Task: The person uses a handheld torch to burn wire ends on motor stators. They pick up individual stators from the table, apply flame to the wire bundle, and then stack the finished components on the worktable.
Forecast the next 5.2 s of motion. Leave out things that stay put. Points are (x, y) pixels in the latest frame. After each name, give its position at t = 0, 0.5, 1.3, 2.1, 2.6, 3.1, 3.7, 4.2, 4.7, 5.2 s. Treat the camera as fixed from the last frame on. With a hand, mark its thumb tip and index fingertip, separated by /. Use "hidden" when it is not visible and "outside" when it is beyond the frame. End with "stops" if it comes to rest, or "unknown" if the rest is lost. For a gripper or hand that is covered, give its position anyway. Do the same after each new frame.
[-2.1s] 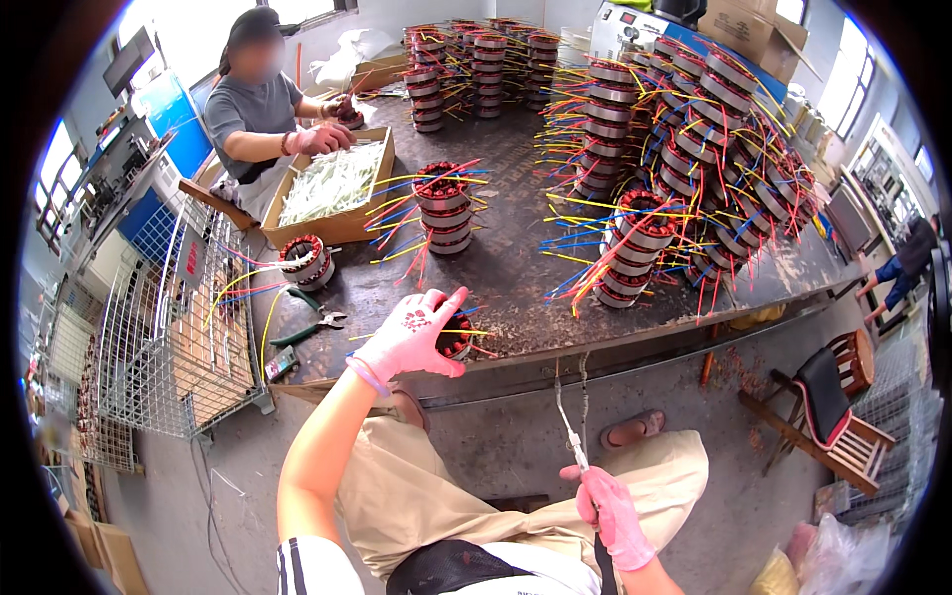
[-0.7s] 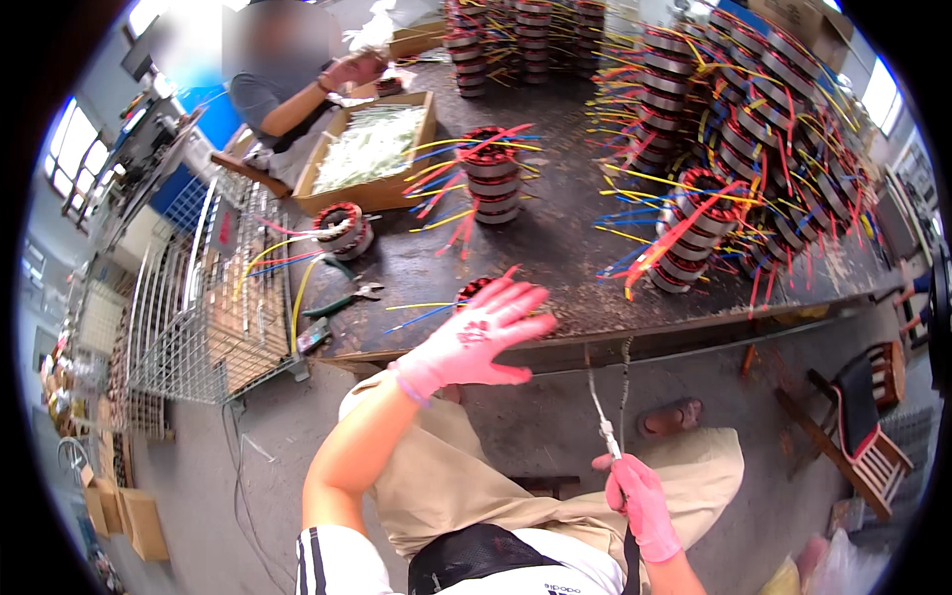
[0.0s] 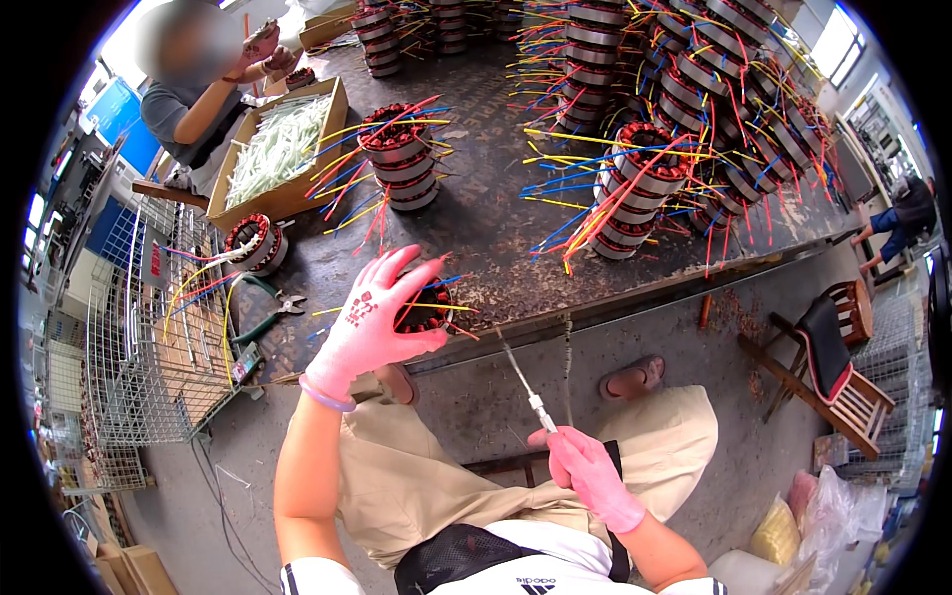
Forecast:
handheld gas torch with white neck: (546, 421) (558, 420) (539, 417) (567, 419) (562, 424) (540, 420) (528, 420) stops
left hand: (433, 345)/(436, 266) (448, 360)/(474, 297) (455, 327)/(419, 262) (489, 432)/(469, 401) (421, 346)/(390, 284) (430, 345)/(415, 261) (427, 344)/(419, 260) (421, 346)/(413, 259) stops
right hand: (554, 436)/(533, 442) (566, 436)/(543, 442) (547, 440)/(527, 440) (577, 437)/(553, 443) (569, 440)/(545, 444) (545, 441)/(525, 444) (534, 439)/(515, 442) (532, 442)/(512, 447) stops

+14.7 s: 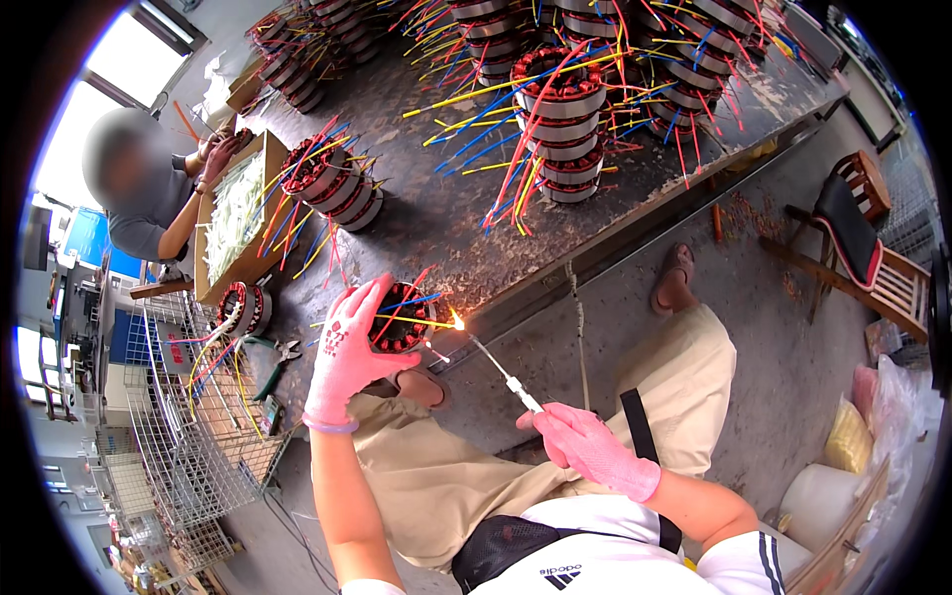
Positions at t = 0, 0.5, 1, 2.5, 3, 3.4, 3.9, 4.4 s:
right hand: (538, 419)/(523, 431) (536, 419)/(522, 433) (537, 419)/(522, 433) (535, 417)/(519, 431) (536, 417)/(520, 431) (535, 417)/(519, 431) (553, 418)/(532, 433) (536, 439)/(527, 463)

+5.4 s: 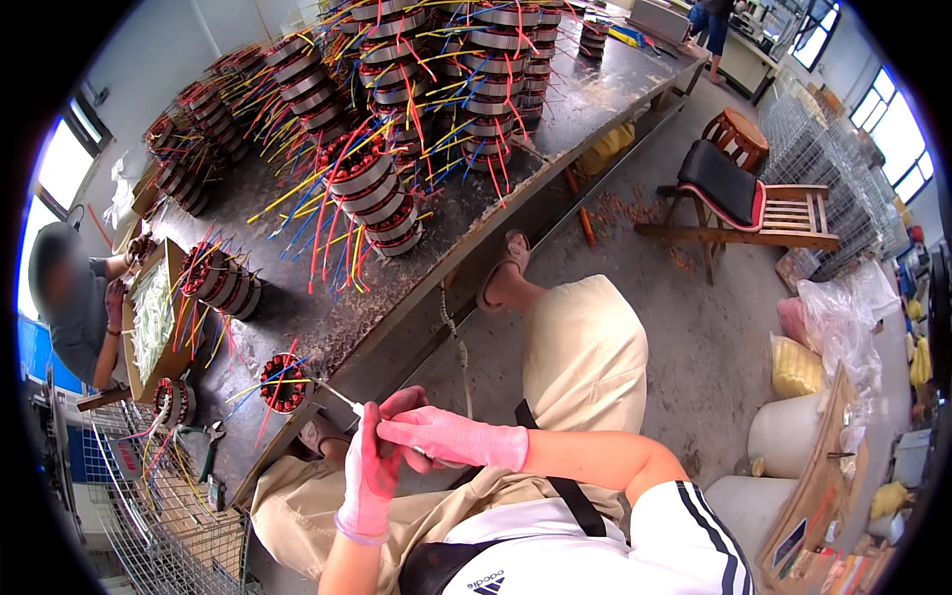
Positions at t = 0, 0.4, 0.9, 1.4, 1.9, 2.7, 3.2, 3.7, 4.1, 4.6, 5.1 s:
handheld gas torch with white neck: (375, 419) (394, 404) (415, 410) (408, 413) (408, 415) (403, 421) (399, 420) stops
left hand: (366, 405)/(411, 398) (319, 448)/(311, 430) (318, 413)/(278, 350) (312, 424)/(280, 357) stops
right hand: (380, 422)/(386, 456) (404, 412)/(393, 433) (426, 425)/(417, 430) (418, 423)/(409, 429) (421, 429)/(409, 433) (413, 431)/(402, 438) stops

